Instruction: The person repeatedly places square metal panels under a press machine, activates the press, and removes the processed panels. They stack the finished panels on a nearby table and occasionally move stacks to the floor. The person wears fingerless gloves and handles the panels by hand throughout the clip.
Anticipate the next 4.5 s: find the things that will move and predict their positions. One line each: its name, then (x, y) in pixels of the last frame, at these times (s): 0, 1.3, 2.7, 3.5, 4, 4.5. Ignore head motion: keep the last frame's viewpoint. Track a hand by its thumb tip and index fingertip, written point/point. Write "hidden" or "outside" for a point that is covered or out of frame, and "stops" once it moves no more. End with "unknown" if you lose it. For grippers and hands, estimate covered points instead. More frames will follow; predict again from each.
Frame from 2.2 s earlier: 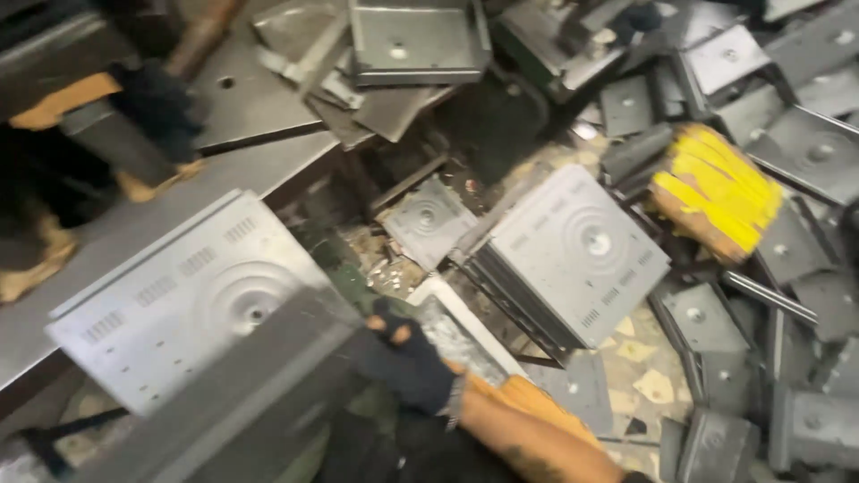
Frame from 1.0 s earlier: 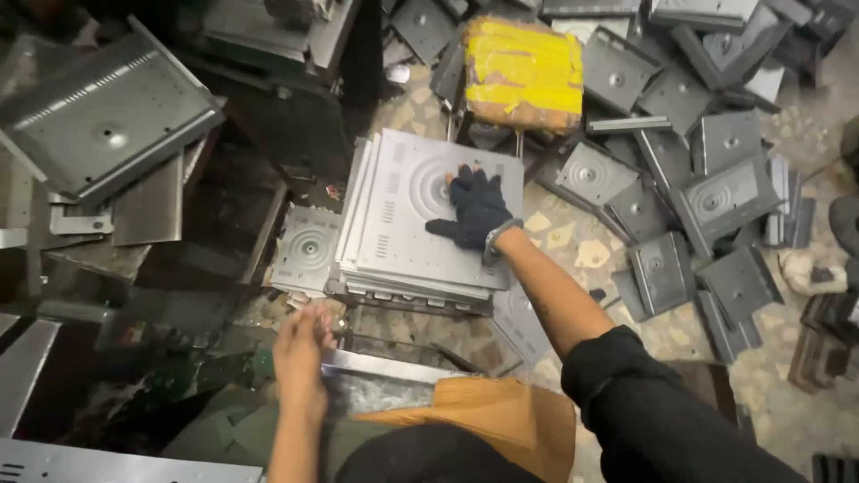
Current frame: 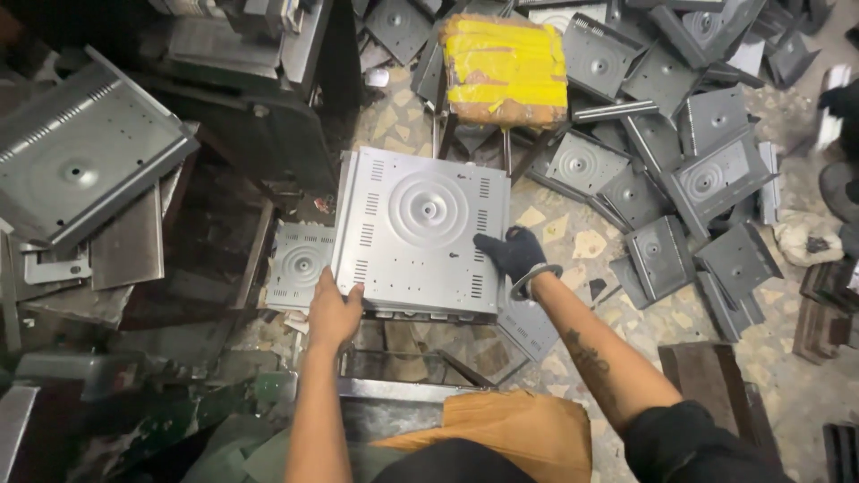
stack of flanged metal panels: (424, 232) hidden (298, 429) stops
left hand: (356, 286)/(326, 270) outside outside outside unknown
right hand: (470, 241)/(492, 252) (298, 420)/(305, 406) outside outside outside outside

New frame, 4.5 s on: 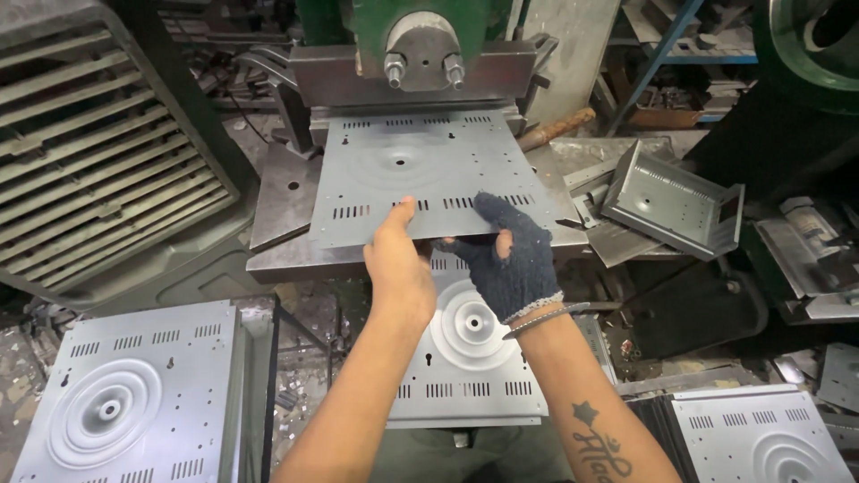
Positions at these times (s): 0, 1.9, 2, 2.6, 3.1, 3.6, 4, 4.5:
square vented metal panel: (429, 177) (461, 219) (478, 184) (442, 166) (430, 205) (439, 338) (430, 329) (440, 323)
left hand: (403, 204)/(416, 200) (371, 243)/(373, 214) (381, 196)/(379, 176) (343, 173)/(343, 170) (350, 244)/(351, 244) (371, 356)/(368, 353) (364, 348)/(366, 364) (306, 321)/(295, 326)
right hand: (452, 237)/(487, 208) (523, 311)/(543, 273) (528, 271)/(551, 204) (511, 223)/(504, 197) (487, 284)/(480, 276) (522, 344)/(518, 342) (506, 341)/(490, 322) (512, 349)/(498, 320)

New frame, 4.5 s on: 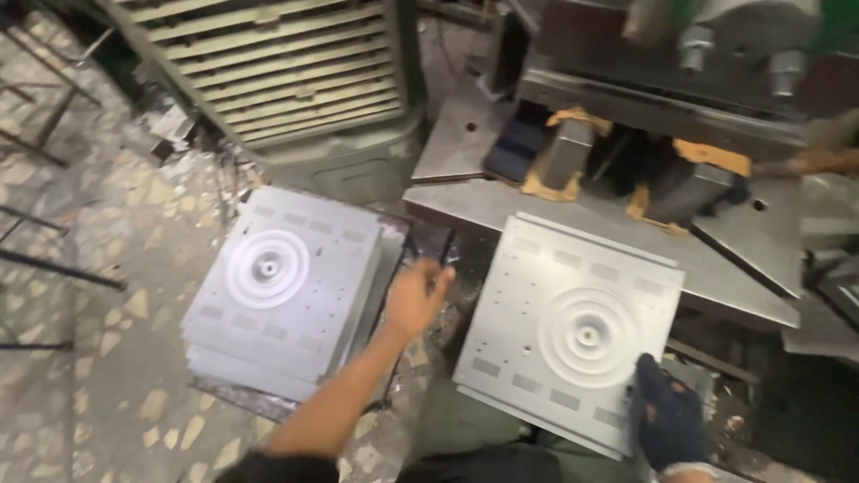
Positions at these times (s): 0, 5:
stack of flat metal panels: (293, 301) (282, 314)
left hand: (447, 275)/(432, 272) (395, 259)/(367, 227)

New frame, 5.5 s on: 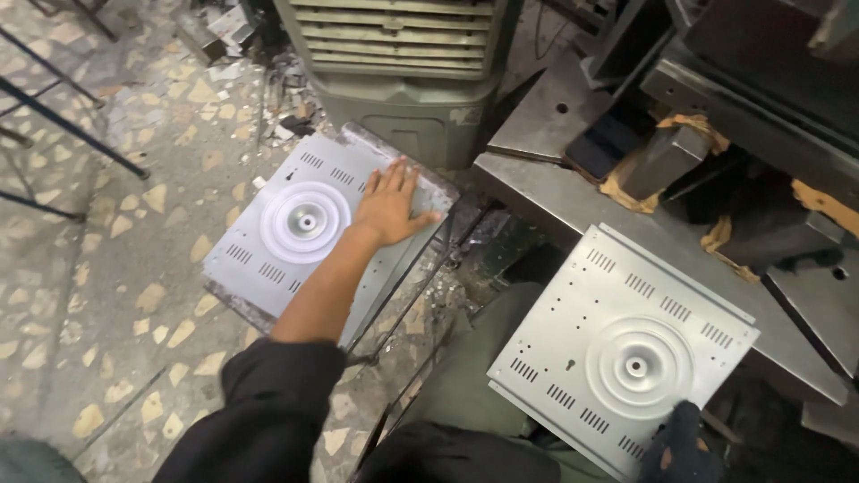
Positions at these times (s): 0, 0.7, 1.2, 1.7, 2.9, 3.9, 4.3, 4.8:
square vented metal panel: hidden (620, 365) (620, 365) (620, 365) (620, 365) (623, 368) outside outside
square vented metal panel: (309, 231) (340, 229) (330, 238) (340, 258) (309, 221) (251, 266) (681, 261) outside
stack of flat metal panels: (322, 239) (345, 241) (329, 250) (327, 248) (329, 238) (379, 255) stops
left hand: (433, 213)/(409, 166) (238, 235)/(230, 234) (248, 233)/(229, 241) (264, 288)/(246, 299) (311, 239)/(278, 203) (187, 298)/(191, 284) (552, 222)/(548, 196) (720, 167)/(706, 177)

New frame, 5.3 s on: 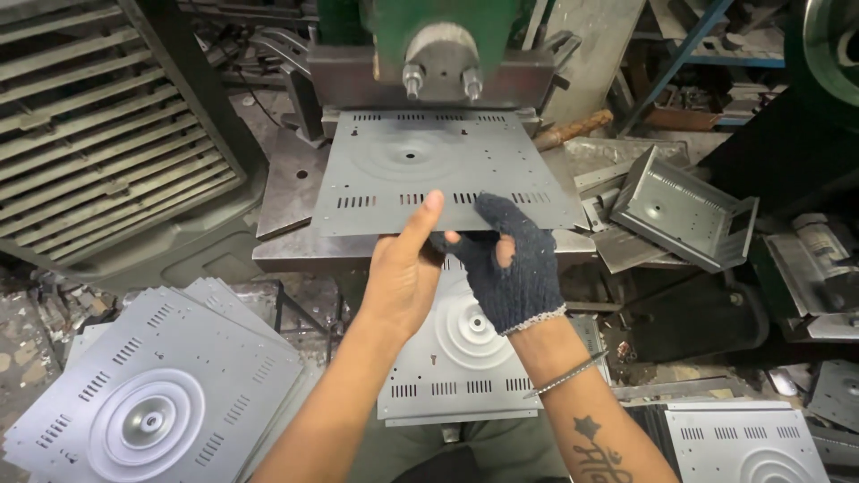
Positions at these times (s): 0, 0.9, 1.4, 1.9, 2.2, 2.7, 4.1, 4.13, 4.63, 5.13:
square vented metal panel: (443, 174) (500, 197) (513, 160) (447, 193) (446, 248) (461, 322) (465, 363) stops
square vented metal panel: (154, 409) (154, 409) (154, 409) (154, 409) (110, 424) (124, 456) (446, 182) (443, 182) (442, 207) (490, 221)
left hand: (445, 204)/(446, 202) (383, 222)/(385, 202) (399, 162)/(390, 163) (361, 219)/(361, 215) (260, 314)/(230, 298) outside (421, 266)/(428, 238) (425, 261)/(431, 230) (420, 237)/(418, 241) (381, 235)/(392, 210)
right hand: (454, 230)/(488, 207) (546, 295)/(570, 257) (535, 224)/(571, 192) (497, 287)/(496, 263) (522, 341)/(518, 338) (515, 403)/(502, 423) (444, 244)/(482, 210) (444, 243)/(484, 210) (502, 302)/(487, 283) (555, 311)/(569, 273)

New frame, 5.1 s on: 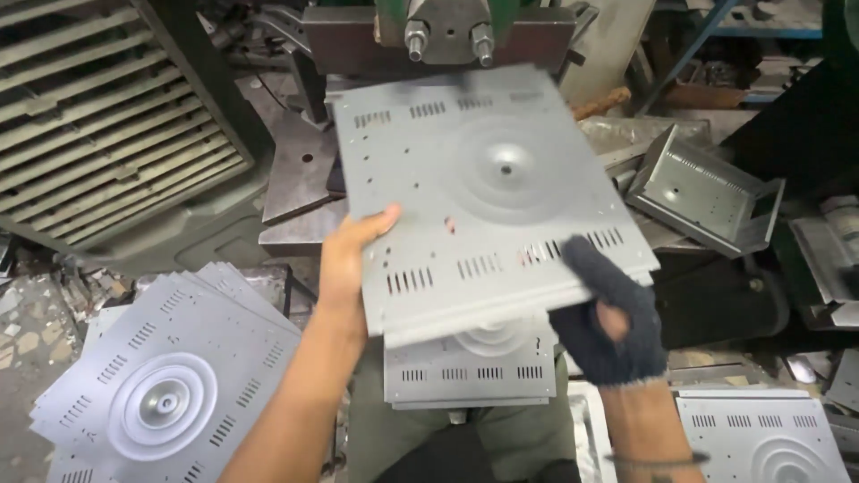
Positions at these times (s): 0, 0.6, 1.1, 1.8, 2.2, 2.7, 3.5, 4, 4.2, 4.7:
square vented metal panel: (483, 201) (500, 154) (411, 184) (455, 312) (483, 325) stops
square vented metal panel: (168, 392) (168, 392) (158, 397) (144, 394) (344, 249) (519, 151) (449, 167) (534, 223) (485, 246) (507, 149)
left hand: (385, 220)/(396, 195) (400, 135)/(400, 140) (238, 356)/(196, 342) outside (223, 344)/(220, 288) (436, 174)/(416, 181) (449, 173)/(438, 204) (421, 280)/(399, 232) (305, 234)/(384, 189) (414, 146)/(401, 143)
right hand: (560, 296)/(574, 257) (529, 222)/(568, 188) (483, 298)/(479, 258) (515, 397)/(498, 420) (465, 417)/(454, 358) (538, 226)/(575, 186) (464, 242)/(495, 208) (541, 296)/(558, 278) (581, 320)/(571, 282) (523, 215)/(556, 180)

